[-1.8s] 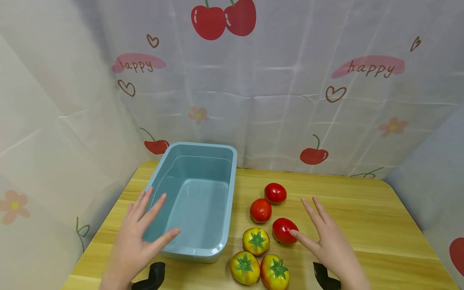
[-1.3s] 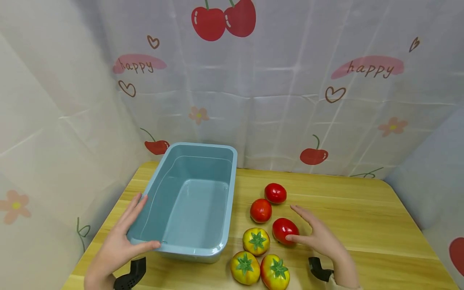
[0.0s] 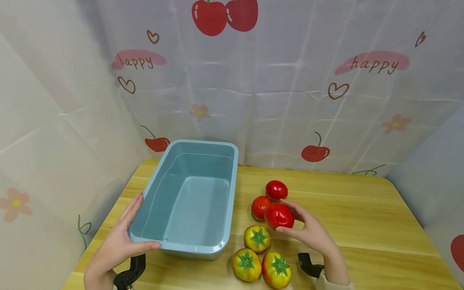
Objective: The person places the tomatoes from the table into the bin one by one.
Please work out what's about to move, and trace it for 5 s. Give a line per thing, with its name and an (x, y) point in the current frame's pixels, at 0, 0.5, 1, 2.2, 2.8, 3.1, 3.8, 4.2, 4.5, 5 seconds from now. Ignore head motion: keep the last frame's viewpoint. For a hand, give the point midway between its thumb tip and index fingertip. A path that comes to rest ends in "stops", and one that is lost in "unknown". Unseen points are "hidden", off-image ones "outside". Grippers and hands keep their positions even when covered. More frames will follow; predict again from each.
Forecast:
red and yellow tomato: (279, 217) (264, 211) (242, 209) (210, 221) (208, 236) stops
red and yellow tomato: (257, 238) (257, 238) (257, 238) (257, 238) (257, 238) (257, 238) (257, 238) (258, 238) (261, 234) (262, 227)
right hand: (281, 213) (268, 209) (247, 207) (231, 212) (256, 210) (258, 222) (260, 233) (257, 236) (261, 232) (264, 224)

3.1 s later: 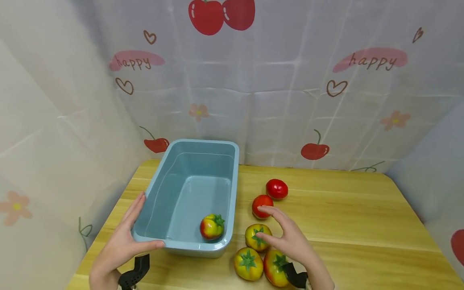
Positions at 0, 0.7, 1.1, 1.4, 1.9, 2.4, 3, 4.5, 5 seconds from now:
red and yellow tomato: (257, 237) (257, 237) (259, 237) (261, 233) (263, 226) (259, 219) (242, 210) (190, 181) (190, 181)
right hand: (258, 221) (260, 232) (258, 235) (261, 231) (264, 223) (261, 216) (245, 208) (239, 213) (246, 242)

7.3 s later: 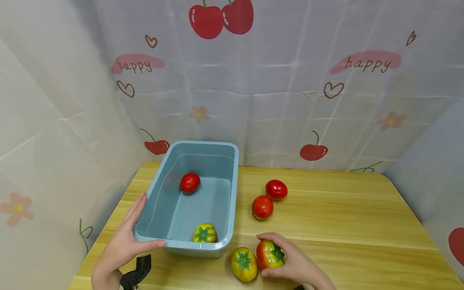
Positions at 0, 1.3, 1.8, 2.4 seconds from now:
red and yellow tomato: (270, 255) (249, 225) (247, 216) (232, 207)
right hand: (261, 253) (242, 220) (240, 211) (224, 203)

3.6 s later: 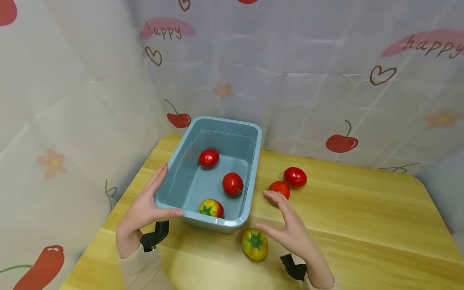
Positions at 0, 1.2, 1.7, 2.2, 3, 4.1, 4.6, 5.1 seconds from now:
red and yellow tomato: (254, 244) (262, 244) (273, 227) (279, 214) (268, 190) (249, 193) (232, 212) (232, 212)
right hand: (260, 210) (259, 246) (271, 228) (277, 215) (264, 191) (240, 193) (255, 190) (281, 184)

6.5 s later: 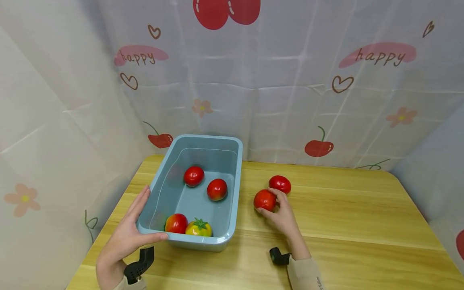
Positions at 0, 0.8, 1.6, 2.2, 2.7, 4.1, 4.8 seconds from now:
round orange-red tomato: (265, 201) (268, 192) (258, 198) (236, 208) (230, 208) (221, 210) (221, 210)
right hand: (265, 199) (270, 191) (261, 199) (239, 209) (235, 207) (284, 180) (283, 183)

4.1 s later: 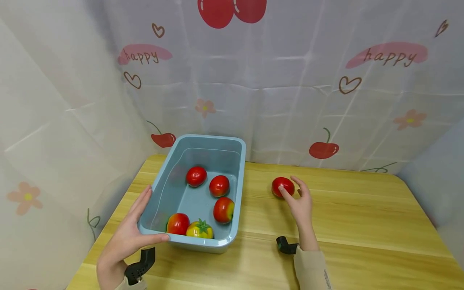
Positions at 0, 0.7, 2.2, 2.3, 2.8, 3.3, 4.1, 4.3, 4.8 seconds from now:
oval deep red tomato: (283, 187) (283, 187) (280, 183) (279, 183) (268, 187) (251, 194) (230, 205) (225, 207) (217, 226)
right hand: (288, 182) (286, 185) (283, 182) (283, 182) (272, 186) (255, 194) (234, 206) (231, 208) (228, 211)

